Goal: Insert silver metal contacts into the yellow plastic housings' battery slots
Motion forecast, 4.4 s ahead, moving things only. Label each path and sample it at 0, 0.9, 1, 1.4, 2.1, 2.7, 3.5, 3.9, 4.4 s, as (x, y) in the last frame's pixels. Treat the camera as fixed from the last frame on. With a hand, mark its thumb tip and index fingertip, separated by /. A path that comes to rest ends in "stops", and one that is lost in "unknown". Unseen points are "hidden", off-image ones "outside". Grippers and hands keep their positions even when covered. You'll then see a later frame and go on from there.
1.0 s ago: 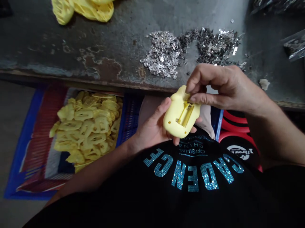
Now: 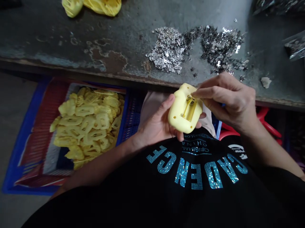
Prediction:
yellow plastic housing: (185, 109) (187, 110) (185, 109) (152, 96) hidden hidden hidden hidden hidden
yellow plastic housing: outside outside outside outside outside (183, 123) (176, 106) (176, 106) (175, 109)
left hand: (176, 90)/(192, 94) (192, 116)/(189, 100) (189, 115)/(186, 102) (149, 100)/(153, 103) (101, 107)/(109, 104) (183, 117)/(189, 118) (173, 81)/(187, 94) (179, 85)/(188, 96) (175, 88)/(187, 99)
right hand: (200, 99)/(191, 100) (191, 106)/(192, 84) (189, 104)/(190, 82) (155, 93)/(142, 70) outside (260, 85)/(259, 82) (238, 81)/(234, 80) (243, 75)/(239, 78) (245, 87)/(237, 86)

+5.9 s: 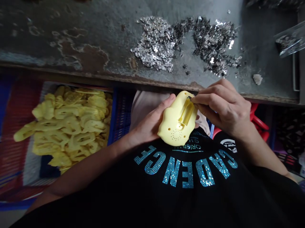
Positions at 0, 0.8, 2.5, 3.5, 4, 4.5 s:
yellow plastic housing: (178, 119) (178, 118) hidden (165, 96) (175, 104) (179, 111)
small silver metal contact: hidden hidden hidden (195, 80) (186, 93) (187, 101)
left hand: (177, 92)/(192, 100) (182, 96)/(197, 105) unknown
right hand: (196, 106)/(188, 103) (199, 105)/(191, 101) (185, 80)/(180, 80) (198, 82)/(196, 81) (190, 96)/(187, 96) (191, 105)/(189, 108)

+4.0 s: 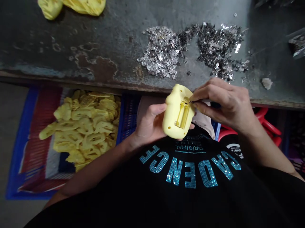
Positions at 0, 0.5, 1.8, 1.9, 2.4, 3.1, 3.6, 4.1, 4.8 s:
yellow plastic housing: (179, 112) (183, 119) (187, 115) (186, 113) (141, 96) (151, 100) (157, 106) (164, 106) (179, 118)
small silver metal contact: (190, 101) (190, 110) hidden hidden hidden hidden hidden hidden hidden
small silver metal contact: hidden hidden hidden hidden hidden (177, 81) (197, 93) (198, 94) (186, 105)
left hand: (168, 104)/(188, 105) (174, 108)/(195, 108) (178, 123)/(184, 116) (178, 122)/(182, 116) (131, 98)/(139, 84) (142, 102)/(150, 88) (145, 104)/(158, 96) (154, 104)/(166, 95) (167, 111)/(188, 108)
right hand: (194, 104)/(191, 104) (195, 114)/(193, 116) (191, 113)/(192, 93) (189, 111)/(189, 91) (180, 74)/(177, 75) (178, 82)/(180, 82) (198, 92)/(196, 94) (199, 94)/(198, 92) (193, 110)/(186, 110)

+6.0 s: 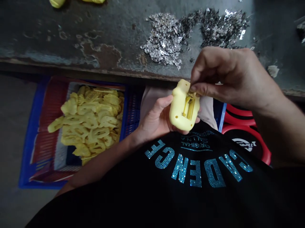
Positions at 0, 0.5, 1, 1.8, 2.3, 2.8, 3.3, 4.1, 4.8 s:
yellow plastic housing: (184, 106) (186, 106) (189, 110) (188, 109) (185, 108) (187, 105) (196, 102) (166, 79) hidden
yellow plastic housing: (94, 1) (94, 1) (94, 1) (94, 1) (94, 1) (94, 1) (94, 1) (94, 1) outside
small silver metal contact: (190, 92) (189, 98) (194, 99) (190, 99) (189, 98) hidden hidden hidden hidden
left hand: (175, 97)/(194, 94) (176, 98)/(194, 91) (180, 102)/(195, 88) (175, 100)/(194, 91) (176, 103)/(193, 93) (189, 121)/(182, 92) (191, 122)/(193, 100) (171, 108)/(157, 80) unknown
right hand: (188, 98)/(197, 89) (189, 100)/(192, 101) (189, 103)/(199, 104) (198, 101)/(190, 102) (198, 99)/(191, 95) (185, 106)/(194, 105) (192, 111)/(199, 104) (168, 84)/(170, 86) (114, 5)/(99, 2)

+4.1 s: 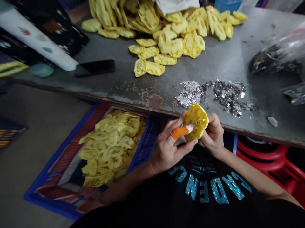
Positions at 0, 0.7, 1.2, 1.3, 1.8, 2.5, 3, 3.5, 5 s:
yellow plastic housing: (155, 68) (153, 68) (180, 84) (184, 105) (208, 138) (208, 133) (205, 135) (207, 135) (207, 141)
yellow plastic housing: (140, 67) (140, 67) (152, 74) (149, 72) stops
small silver metal contact: hidden hidden hidden hidden hidden hidden (235, 116) (231, 120) (220, 130)
right hand: (196, 125)/(197, 127) (164, 75)/(156, 73) (193, 95)/(193, 95) (201, 118)/(195, 118) (246, 117)/(241, 116) (239, 117)/(237, 115) (237, 118)/(236, 117) (234, 123)/(232, 123) (221, 133)/(218, 128)

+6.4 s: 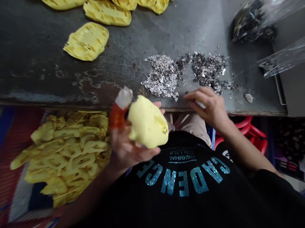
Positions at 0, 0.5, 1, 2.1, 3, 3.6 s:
yellow plastic housing: hidden (149, 121) (169, 129) (184, 132) (187, 135) (189, 137)
small silver metal contact: hidden hidden (184, 110) (190, 123) (194, 127) (196, 129)
right hand: (185, 104)/(180, 104) (191, 91)/(184, 90) (185, 111)/(186, 110) (195, 129)/(192, 128) (201, 130)/(194, 130) (205, 136)/(200, 136)

